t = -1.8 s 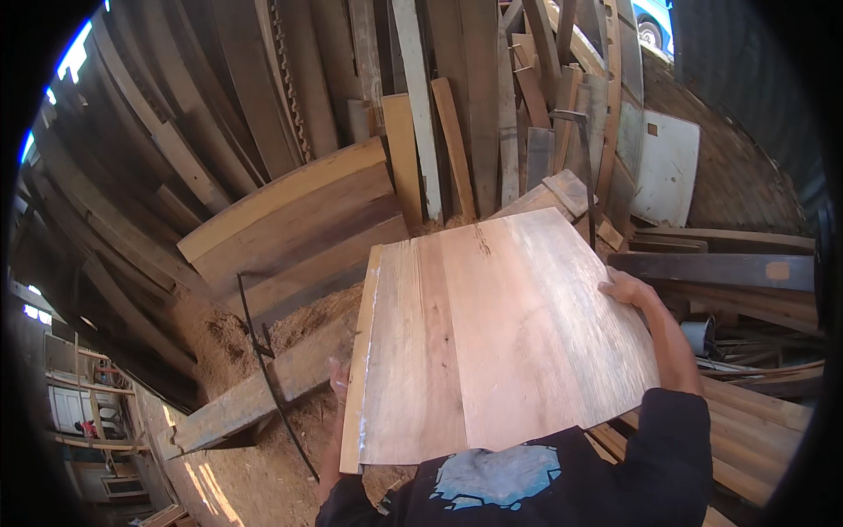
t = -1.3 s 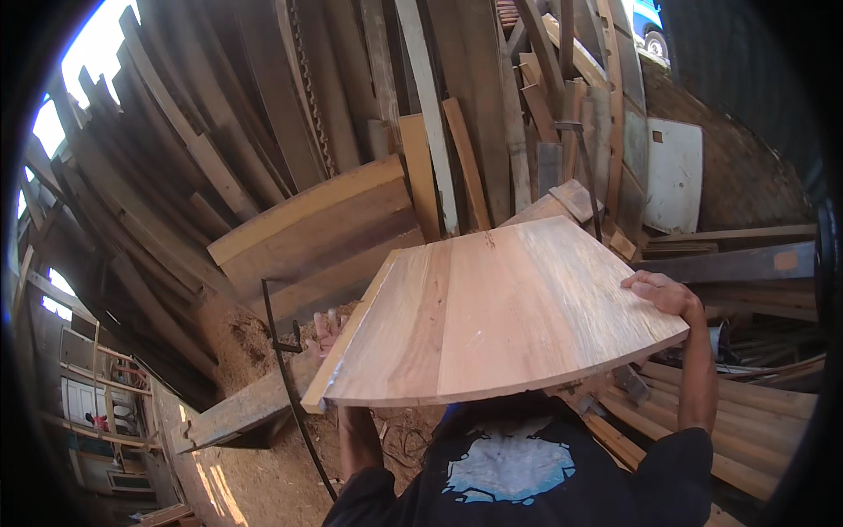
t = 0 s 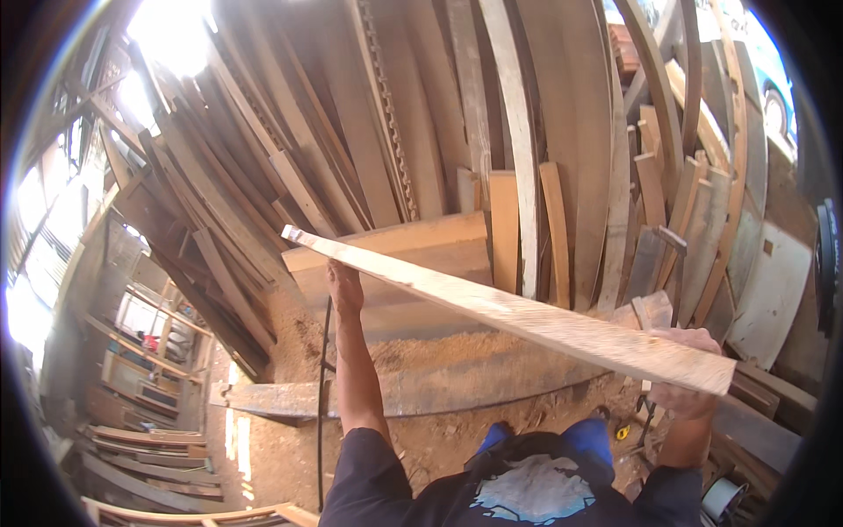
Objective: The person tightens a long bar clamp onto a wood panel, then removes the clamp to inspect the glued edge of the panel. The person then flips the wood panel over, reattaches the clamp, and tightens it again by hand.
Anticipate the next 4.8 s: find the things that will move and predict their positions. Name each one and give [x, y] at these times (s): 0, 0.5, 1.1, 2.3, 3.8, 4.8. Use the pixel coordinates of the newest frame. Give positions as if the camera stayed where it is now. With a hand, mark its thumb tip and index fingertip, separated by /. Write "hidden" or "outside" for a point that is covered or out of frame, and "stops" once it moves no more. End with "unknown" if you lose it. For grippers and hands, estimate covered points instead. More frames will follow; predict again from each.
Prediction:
glued wood panel: [501, 311] [501, 365] [518, 337] [526, 242] [513, 279] [512, 270]
left hand: [332, 259]/[341, 249] [340, 256]/[333, 254] [360, 248]/[348, 244] [389, 233]/[390, 214] [355, 281]/[355, 273] [394, 275]/[402, 286]
right hand: [646, 381]/[653, 328] [680, 374]/[671, 307] [690, 358]/[671, 294] [763, 278]/[758, 243] [733, 331]/[748, 308] [666, 254]/[657, 261]

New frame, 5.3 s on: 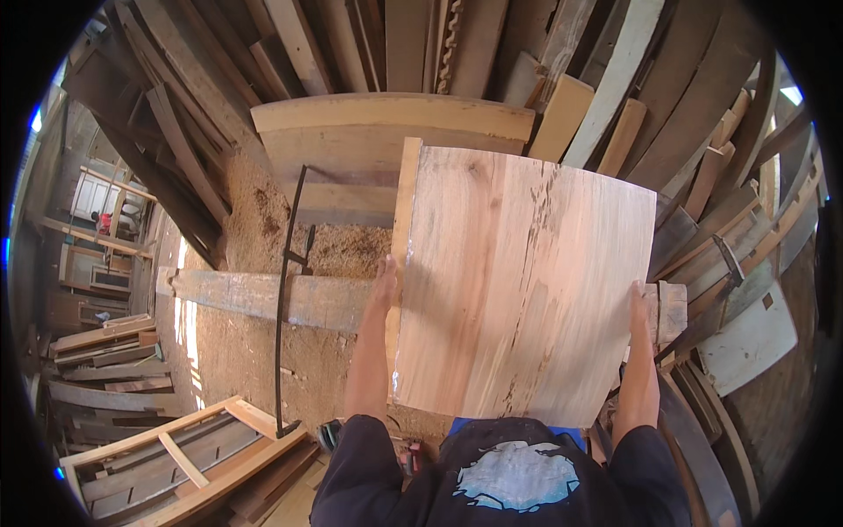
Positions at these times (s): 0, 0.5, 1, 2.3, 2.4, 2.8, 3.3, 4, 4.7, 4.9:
glued wood panel: [519, 283] [502, 297] [500, 300] [501, 300] [496, 301] [501, 305] [497, 294] stops
long metal bar clamp: [711, 303] [711, 303] [711, 303] [711, 303] [711, 303] [711, 303] [700, 320] [722, 337] [673, 351] [640, 341]
left hand: [393, 259]/[393, 255] [388, 268]/[383, 277] [395, 273]/[392, 285] [398, 376]/[396, 374] [392, 379]/[391, 379] [392, 378]/[387, 375] [409, 360]/[388, 341] [683, 316]/[696, 293] [656, 347]/[659, 331] [605, 333]/[603, 318]
right hand: [636, 283]/[646, 291] [606, 279]/[618, 285] [598, 283]/[613, 291] [608, 325]/[620, 314] [604, 328]/[617, 319] [627, 358]/[642, 354] [692, 309]/[693, 310] [658, 355]/[656, 358] [616, 380]/[617, 380] [608, 385]/[609, 382]

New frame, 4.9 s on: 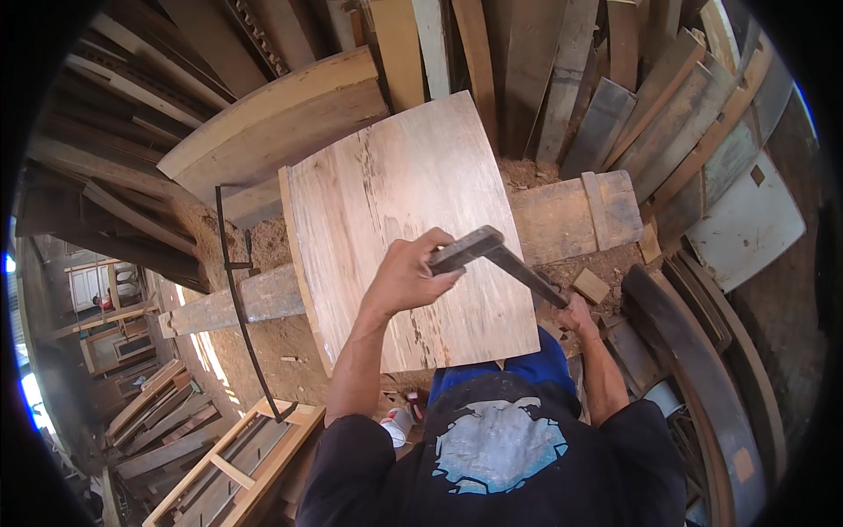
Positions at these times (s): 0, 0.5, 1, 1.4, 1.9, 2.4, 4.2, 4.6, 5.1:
glued wood panel: [406, 231] [406, 231] [406, 231] [406, 231] [406, 231] [410, 247] [425, 257] stops
long metal bar clamp: [520, 270] [454, 293] [484, 274] [442, 262] [419, 266] [460, 261] [411, 282] [416, 278] [398, 278]
left hand: [458, 270]/[451, 252] [376, 280]/[369, 283] [341, 312]/[338, 319] [325, 325]/[325, 334] [332, 319]/[324, 321] [332, 321]/[325, 326] [326, 329]/[322, 328] [325, 325]/[318, 329] [325, 321]/[321, 324]
right hand: [558, 308]/[562, 303] [548, 316]/[561, 309] [473, 288]/[496, 271] [439, 277]/[455, 257] [558, 267]/[569, 265] [531, 289]/[547, 290] [566, 251]/[576, 233] stops

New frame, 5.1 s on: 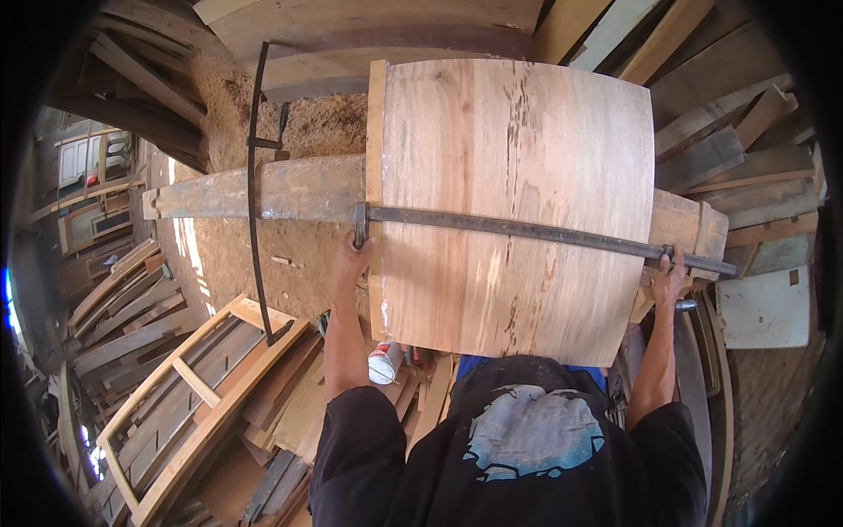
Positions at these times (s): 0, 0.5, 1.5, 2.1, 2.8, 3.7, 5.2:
long metal bar clamp: [543, 232] [568, 234] [571, 237] [583, 235] [581, 233] [580, 231] [589, 234]
left hand: [374, 241]/[364, 243] [368, 235]/[353, 230] [360, 234]/[351, 237] [360, 237]/[355, 242] [351, 231]/[342, 229] [352, 234]/[340, 235] [351, 239]/[339, 237]
right hand: [667, 258]/[678, 247] [663, 253]/[674, 242] [682, 291]/[676, 297] [686, 291]/[679, 298] [691, 293]/[685, 297] [696, 290]/[685, 296] [696, 306]/[694, 305]

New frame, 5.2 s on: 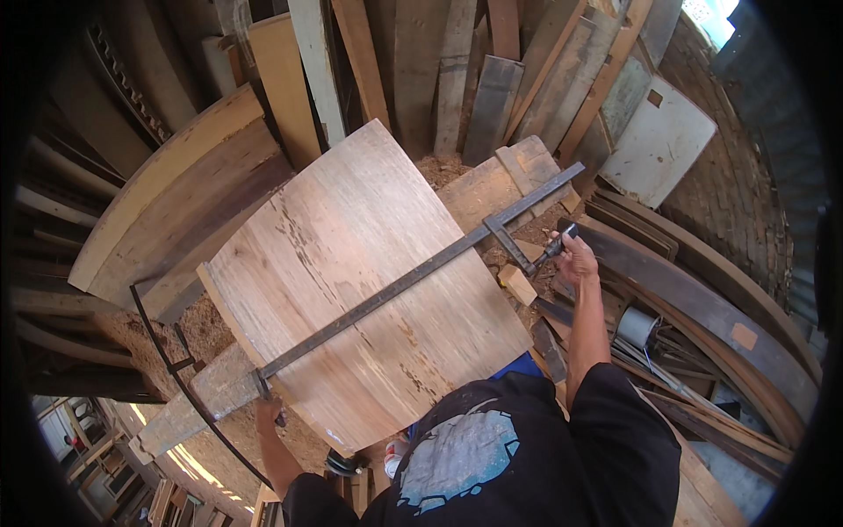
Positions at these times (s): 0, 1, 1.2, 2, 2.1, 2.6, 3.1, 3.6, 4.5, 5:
long metal bar clamp: [421, 271] [424, 271] [405, 282] [396, 287] [404, 281] [407, 279] [417, 272] [426, 288] stops
left hand: [281, 399]/[273, 403] [282, 398]/[276, 402] [282, 398]/[275, 399] [277, 388]/[280, 388] [272, 389]/[274, 388] [272, 387]/[274, 393] [268, 389]/[271, 396] stops
right hand: [564, 232]/[565, 231] [569, 229]/[583, 209] [511, 224]/[519, 200] [489, 222]/[494, 205] [491, 223]/[496, 204] [486, 229]/[499, 206] [502, 293]/[505, 299] [508, 318]/[506, 314] [499, 302]/[510, 302] [566, 255]/[550, 256]

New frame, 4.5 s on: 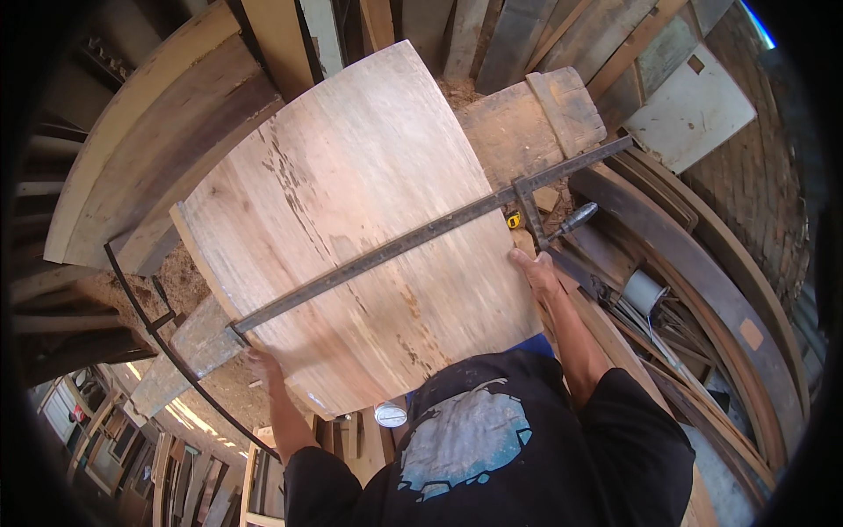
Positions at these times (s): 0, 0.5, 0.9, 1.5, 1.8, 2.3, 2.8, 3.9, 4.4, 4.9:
long metal bar clamp: [429, 231] [427, 232] [399, 248] [429, 232] [432, 231] [434, 231] stops
right hand: [513, 253]/[524, 253] [593, 210]/[575, 208] [590, 190]/[585, 197] [583, 199]/[579, 205] [593, 196]/[583, 200] [586, 195]/[576, 204] [515, 252]/[517, 251] [591, 192]/[582, 201] [520, 206]/[538, 199] [619, 192]/[619, 192]

